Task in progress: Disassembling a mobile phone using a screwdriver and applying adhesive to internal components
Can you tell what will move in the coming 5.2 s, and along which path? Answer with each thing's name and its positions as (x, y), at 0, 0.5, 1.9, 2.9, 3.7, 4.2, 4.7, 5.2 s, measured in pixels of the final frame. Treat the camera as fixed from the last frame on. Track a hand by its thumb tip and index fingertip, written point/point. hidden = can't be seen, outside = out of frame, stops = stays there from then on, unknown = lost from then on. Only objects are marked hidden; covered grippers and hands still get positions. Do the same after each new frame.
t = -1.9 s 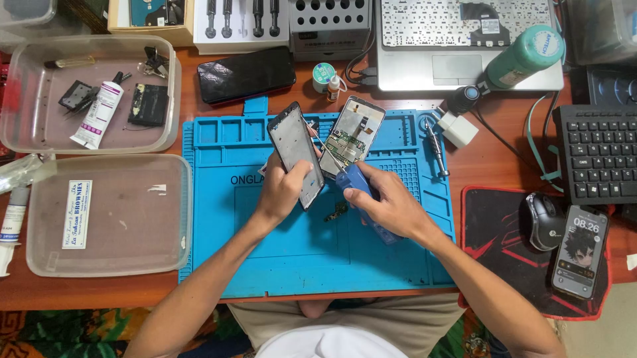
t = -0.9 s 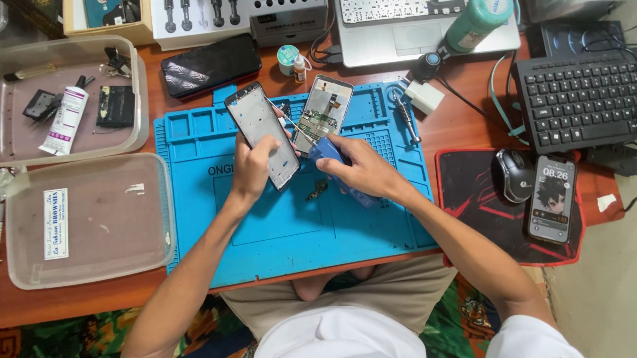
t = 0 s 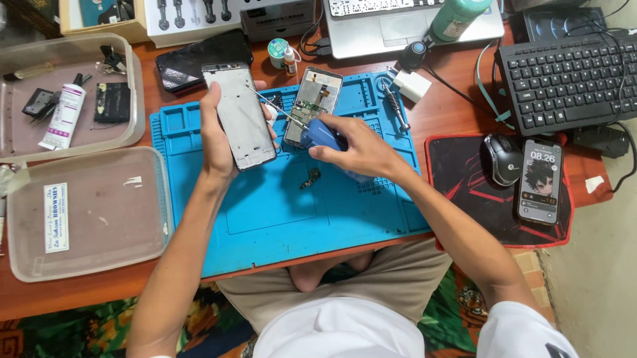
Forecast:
gray phone display frame: (240, 115) (252, 120) (253, 120) (256, 122) (256, 123) (260, 125) stops
blue electric rotary tool with metal shaft: (332, 145) (351, 123) (353, 121) (356, 118) stops
left hand: (215, 86)/(267, 81) (222, 87)/(282, 96) (223, 87)/(282, 93) (235, 89)/(282, 99) (236, 92)/(283, 103) (242, 94)/(285, 105) (237, 92)/(284, 102) (236, 93)/(284, 100)
right hand: (311, 148)/(312, 139) (338, 143)/(345, 118) (336, 138)/(345, 111) (339, 138)/(345, 105) (339, 139)/(345, 107) (343, 139)/(347, 105) stops

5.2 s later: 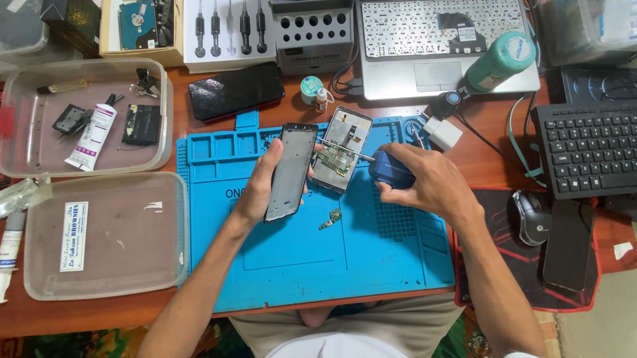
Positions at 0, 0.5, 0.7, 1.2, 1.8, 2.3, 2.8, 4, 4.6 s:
gray phone display frame: (292, 171) (292, 172) (291, 172) (293, 174) (355, 222) (366, 222) (377, 225) (366, 198) (325, 180)
blue electric rotary tool with metal shaft: (392, 171) (392, 173) (392, 174) (383, 198) (390, 210) (396, 207) (404, 207) (406, 193) (391, 191)
left hand: (272, 142)/(315, 144) (272, 142)/(313, 143) (271, 143)/(312, 143) (299, 150)/(305, 151) (317, 172)/(318, 152) (308, 177)/(306, 175) (287, 178)/(288, 183) (282, 135)/(289, 140) (294, 148)/(351, 165)
right hand: (372, 189)/(381, 151) (371, 192)/(378, 156) (371, 192)/(377, 156) (371, 198)/(352, 178) (370, 203)/(348, 189) (379, 209)/(358, 187) (390, 211)/(369, 192) (398, 189)/(371, 176) (389, 184)/(359, 165)

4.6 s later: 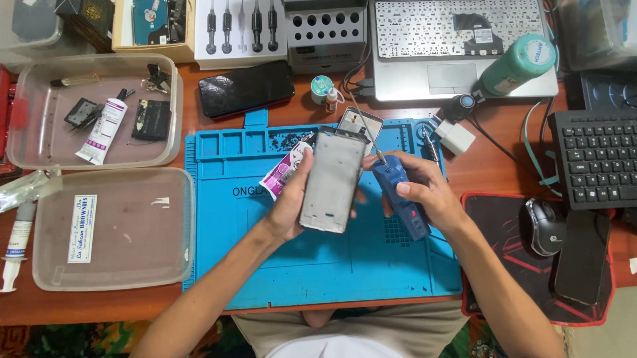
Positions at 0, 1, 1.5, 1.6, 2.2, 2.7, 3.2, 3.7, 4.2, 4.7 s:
gray phone display frame: (332, 181) (250, 128) (254, 132) (255, 133) (259, 135) (268, 142) (274, 143) (277, 145) (275, 144) (282, 147)
blue electric rotary tool with metal shaft: (400, 195) (370, 212) (372, 209) stops
left hand: (302, 148)/(359, 167) (278, 141)/(279, 105) (281, 137)/(288, 113) (282, 138)/(290, 115) (287, 143)/(293, 120) (296, 150)/(300, 121) (301, 151)/(308, 127) (308, 152)/(316, 129) (303, 154)/(307, 125) (310, 157)/(315, 127)
right hand: (398, 187)/(368, 167) (346, 210)/(339, 195) (350, 204)/(346, 194) (350, 201)/(344, 192) (350, 199)/(345, 190) (351, 202)/(348, 192) stops

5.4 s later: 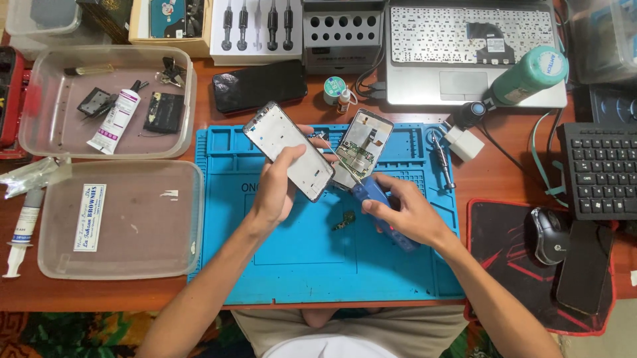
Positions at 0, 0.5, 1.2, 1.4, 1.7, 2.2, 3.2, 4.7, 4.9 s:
gray phone display frame: (289, 151) (283, 149) (282, 148) (281, 149) (280, 148) (279, 147) (276, 146) (276, 147) (279, 150)
left hand: (302, 146)/(309, 126) (295, 142)/(305, 127) (293, 141)/(313, 133) (291, 141)/(304, 126) (291, 141)/(302, 127) (290, 140)/(302, 125) (286, 138)/(297, 123) (287, 140)/(297, 126) (291, 142)/(302, 127)

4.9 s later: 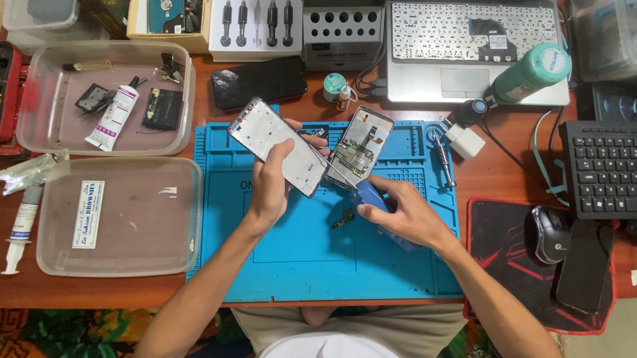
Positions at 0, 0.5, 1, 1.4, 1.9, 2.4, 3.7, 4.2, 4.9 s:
gray phone display frame: (278, 147) (278, 146) (280, 148) (280, 148) (283, 149) (289, 153) (297, 157) stops
left hand: (289, 139)/(301, 124) (288, 139)/(300, 123) (291, 140)/(305, 127) (291, 141)/(304, 127) (293, 142)/(306, 129) (301, 149)/(315, 134) (308, 153)/(323, 139) stops

